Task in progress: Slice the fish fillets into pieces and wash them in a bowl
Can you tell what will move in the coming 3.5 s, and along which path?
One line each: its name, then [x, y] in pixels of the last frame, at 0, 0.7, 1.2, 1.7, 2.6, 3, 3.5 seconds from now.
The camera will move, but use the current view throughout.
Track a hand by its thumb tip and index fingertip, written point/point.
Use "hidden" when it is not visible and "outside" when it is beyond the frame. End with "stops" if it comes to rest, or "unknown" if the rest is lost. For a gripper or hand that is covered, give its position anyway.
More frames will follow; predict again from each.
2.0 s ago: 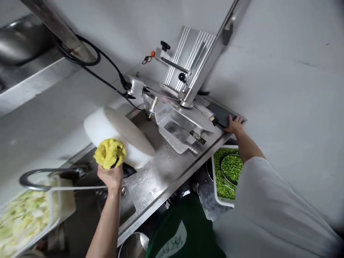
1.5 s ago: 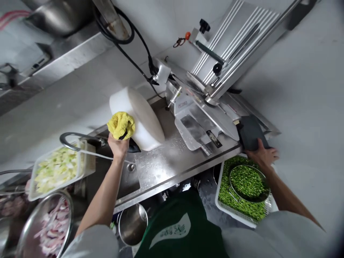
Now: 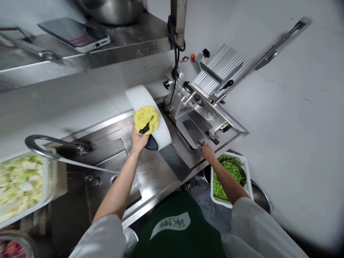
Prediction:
yellow and grey cloth: [146, 121] [151, 175] [108, 179] [78, 182] [109, 203] [119, 201] [132, 199]
steel-handled cleaver: [193, 132] [173, 177] [119, 177] [102, 177] [182, 173] [194, 149] [173, 167]
left hand: [153, 126]/[144, 118] [147, 184]/[139, 181] [105, 183]/[102, 182] [80, 181]/[83, 182] [102, 196]/[106, 202] unknown
right hand: [202, 149]/[204, 144] [200, 195]/[197, 194] [125, 188]/[123, 184] [110, 191]/[113, 188] [194, 211]/[200, 217] [203, 175]/[207, 177] [183, 181]/[184, 179]

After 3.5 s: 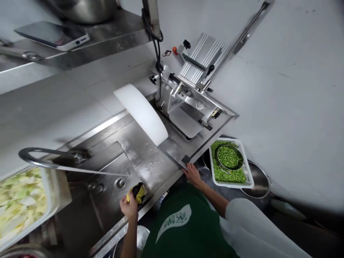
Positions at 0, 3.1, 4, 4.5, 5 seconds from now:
yellow and grey cloth: [138, 193] [188, 119] [183, 133] [188, 139] [160, 181]
steel-handled cleaver: [173, 158] [183, 166] stops
black-handled cleaver: [195, 116] hidden [223, 150] [212, 149] [198, 119]
left hand: [130, 192]/[132, 196] [188, 124]/[187, 118] [189, 134]/[184, 131] [182, 137]/[187, 137] [149, 186]/[148, 178]

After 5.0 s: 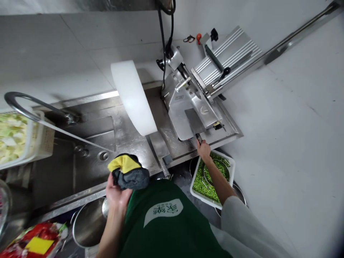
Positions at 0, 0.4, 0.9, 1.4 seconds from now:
yellow and grey cloth: [128, 171] [115, 178] [129, 168] [150, 162]
steel-handled cleaver: [155, 153] [153, 152] [177, 146] [191, 118]
left hand: [114, 171]/[117, 163] [100, 182]/[103, 173] [116, 167]/[120, 160] [140, 158]/[144, 153]
right hand: [197, 140]/[201, 143] [168, 166]/[172, 168] [182, 170]/[185, 176] [194, 132]/[196, 137]

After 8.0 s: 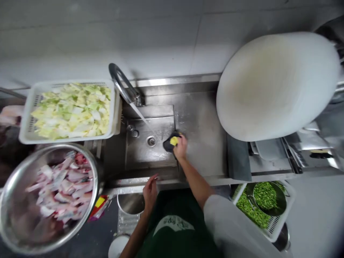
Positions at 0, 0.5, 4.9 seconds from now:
yellow and grey cloth: [173, 142] [203, 115] [139, 124]
left hand: [155, 179]/[156, 176] [143, 177]/[145, 174] unknown
right hand: [180, 146]/[179, 139] [200, 118]/[209, 114] [140, 118]/[136, 118]

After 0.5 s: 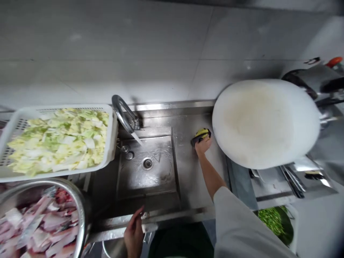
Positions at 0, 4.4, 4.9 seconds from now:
yellow and grey cloth: [201, 136] [139, 151] [147, 148]
right hand: [198, 139]/[207, 134] [140, 145]/[135, 144] [139, 153]/[143, 150]

